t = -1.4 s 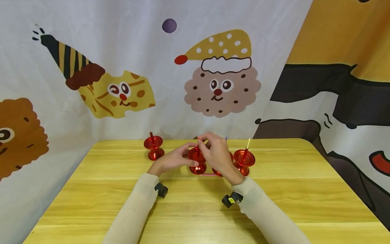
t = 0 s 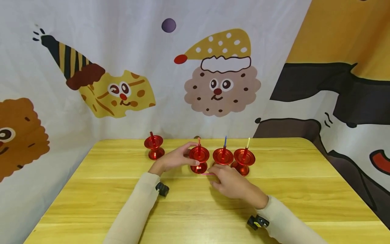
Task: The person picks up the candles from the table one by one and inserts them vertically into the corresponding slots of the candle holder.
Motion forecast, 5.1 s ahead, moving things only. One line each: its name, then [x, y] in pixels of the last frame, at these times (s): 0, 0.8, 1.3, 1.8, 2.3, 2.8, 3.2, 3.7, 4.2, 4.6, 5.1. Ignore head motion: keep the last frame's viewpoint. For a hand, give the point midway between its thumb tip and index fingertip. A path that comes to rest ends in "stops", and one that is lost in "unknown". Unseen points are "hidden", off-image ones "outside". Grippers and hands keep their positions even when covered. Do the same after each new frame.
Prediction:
pink candle: [207, 174] [208, 182] [207, 184] [207, 184] [207, 185] [205, 186] [203, 185] [199, 182] [195, 176] [191, 169] [184, 145]
red metal candle holder: [154, 146] [154, 146] [154, 146] [155, 147] [156, 147] [159, 150] [162, 152] [168, 156] [174, 157] [178, 158] [179, 159]
left hand: [201, 155] [166, 139] [151, 135] [155, 139] [156, 140] [160, 144] [163, 146] [169, 149] [175, 151] [180, 153] [184, 153]
right hand: [210, 179] [210, 184] [211, 187] [211, 187] [211, 192] [211, 192] [210, 190] [205, 191] [198, 184] [191, 177] [183, 152]

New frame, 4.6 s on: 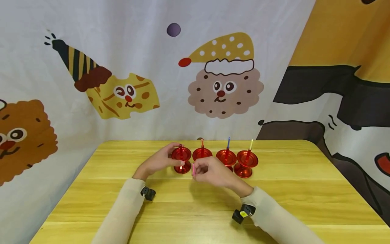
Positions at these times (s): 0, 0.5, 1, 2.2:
pink candle: [194, 169] [187, 146] [184, 138] [181, 139]
right hand: [195, 177] [186, 153] [184, 141] [182, 143]

